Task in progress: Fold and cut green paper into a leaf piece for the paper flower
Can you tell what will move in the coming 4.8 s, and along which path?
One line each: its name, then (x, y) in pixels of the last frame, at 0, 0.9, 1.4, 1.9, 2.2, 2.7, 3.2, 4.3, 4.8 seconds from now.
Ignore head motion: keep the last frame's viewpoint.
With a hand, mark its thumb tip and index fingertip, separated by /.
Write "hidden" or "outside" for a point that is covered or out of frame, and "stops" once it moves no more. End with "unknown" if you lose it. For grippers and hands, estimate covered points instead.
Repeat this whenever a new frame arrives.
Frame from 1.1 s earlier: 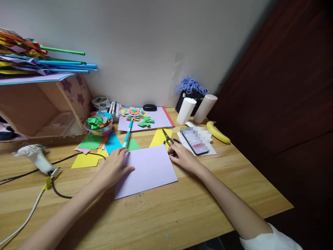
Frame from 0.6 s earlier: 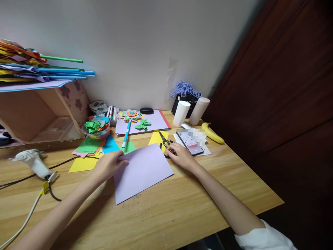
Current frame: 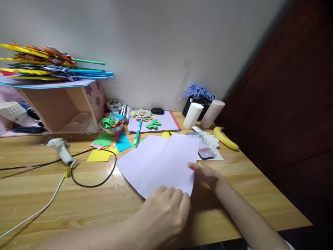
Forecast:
lavender paper sheet: (162, 165) (162, 184) (153, 188) (154, 190) (153, 191) (153, 177) (154, 180) (194, 180) (210, 118)
lavender half sheet of paper: hidden hidden hidden hidden hidden hidden hidden (129, 187) (144, 177)
left hand: (205, 210)/(203, 209) (150, 156)/(144, 151) (158, 166)/(160, 162) (159, 164)/(161, 156) (159, 164)/(161, 156) (162, 165)/(161, 153) (162, 166)/(162, 152) (154, 162)/(153, 151) (149, 151)/(143, 155)
right hand: (205, 164)/(188, 164) (201, 152)/(195, 149) (190, 154)/(192, 160) (193, 160)/(198, 167) (194, 161)/(203, 167) (192, 153)/(195, 159) (195, 160)/(197, 166) (222, 184)/(218, 180) (235, 131)/(230, 129)

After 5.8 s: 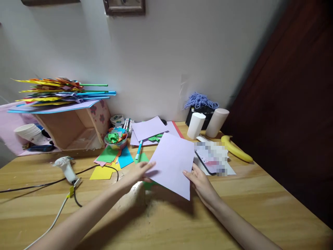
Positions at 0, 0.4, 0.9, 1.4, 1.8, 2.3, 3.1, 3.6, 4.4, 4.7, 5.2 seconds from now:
lavender paper sheet: (171, 164) (162, 185) (164, 183) (158, 176) (145, 188) (145, 191) (150, 193) stops
left hand: (174, 163)/(174, 167) (173, 202)/(168, 226) (151, 185)/(154, 190) (157, 189)/(166, 197) (156, 187)/(165, 191) (156, 187)/(166, 190) (157, 191)/(158, 203) (158, 191)/(164, 199) (157, 190)/(166, 191) (157, 189)/(164, 196) (159, 191)/(164, 196)
right hand: (202, 170)/(199, 162) (190, 175)/(187, 162) (190, 171)/(191, 165) (185, 182)/(184, 180) (182, 193)/(168, 182) (180, 197)/(166, 187) (170, 186)/(169, 183) (169, 186)/(172, 184) (167, 189)/(169, 186) stops

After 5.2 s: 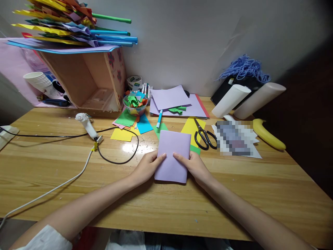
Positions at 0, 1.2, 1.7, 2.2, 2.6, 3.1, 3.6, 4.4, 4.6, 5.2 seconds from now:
lavender paper sheet: (173, 157) (170, 155) (171, 155) (169, 162) (166, 156) (164, 152) (164, 151) (172, 137) (169, 134) (172, 136)
left hand: (185, 156)/(188, 161) (180, 152)/(175, 162) (182, 152)/(174, 162) (184, 155)/(180, 160) (178, 150)/(175, 155) (177, 147)/(174, 152) (177, 145)/(175, 148) (190, 157)/(184, 158) (188, 155)/(183, 160) (190, 158)/(184, 161)
right hand: (193, 155)/(191, 155) (197, 153)/(195, 151) (205, 144)/(205, 153) (204, 144)/(204, 152) (192, 166)/(189, 154) (190, 166)/(191, 174) (189, 171)/(191, 178) (198, 148)/(196, 154) (204, 145)/(201, 148) (203, 151)/(201, 150)

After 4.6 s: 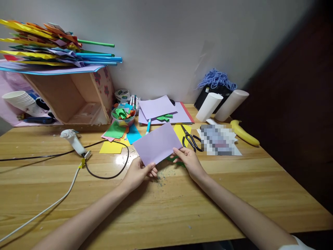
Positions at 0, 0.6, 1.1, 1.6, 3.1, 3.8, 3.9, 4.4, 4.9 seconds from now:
lavender paper sheet: (158, 145) (161, 147) (164, 153) (157, 159) stops
left hand: (177, 164)/(173, 169) (178, 166)/(174, 170) (174, 171)/(170, 171) (171, 157)/(177, 168) (177, 167)/(174, 170) (180, 180)/(173, 171) (181, 181)/(173, 171) (181, 183)/(174, 170) (181, 176)/(177, 177)
right hand: (191, 152)/(190, 155) (191, 157)/(190, 157) (200, 148)/(197, 148) (195, 169)/(189, 169) (181, 180)/(178, 170) (182, 181)/(178, 175) (182, 183)/(179, 174) (181, 183)/(177, 172) (180, 175)/(177, 173)

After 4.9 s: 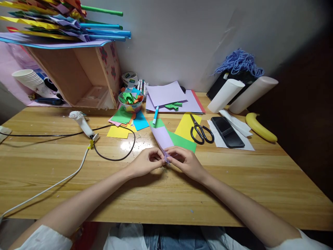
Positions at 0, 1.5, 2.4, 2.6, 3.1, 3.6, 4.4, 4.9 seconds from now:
lavender paper sheet: (163, 142) (173, 153) (176, 144) (176, 145) (188, 149) (216, 154) (174, 147) (172, 150)
left hand: (188, 162)/(182, 163) (185, 145)/(189, 135) (190, 149)/(192, 135) (190, 149)/(189, 134) unknown
right hand: (186, 161)/(183, 159) (212, 141)/(209, 138) (212, 134)/(213, 128) (214, 137)/(214, 131) (217, 151)/(222, 139) (247, 160)/(250, 148) (201, 142)/(199, 136) (202, 153)/(191, 148)

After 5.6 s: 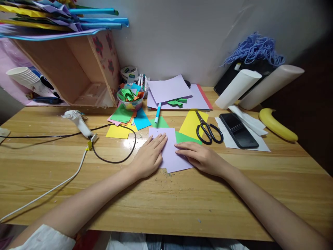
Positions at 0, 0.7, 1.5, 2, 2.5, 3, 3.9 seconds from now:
right hand: (206, 157)/(194, 154) (206, 157)/(195, 155) (208, 159)/(194, 154) (207, 159)/(194, 154) (201, 164)/(188, 151) (207, 172)/(197, 154) (226, 176)/(211, 163)

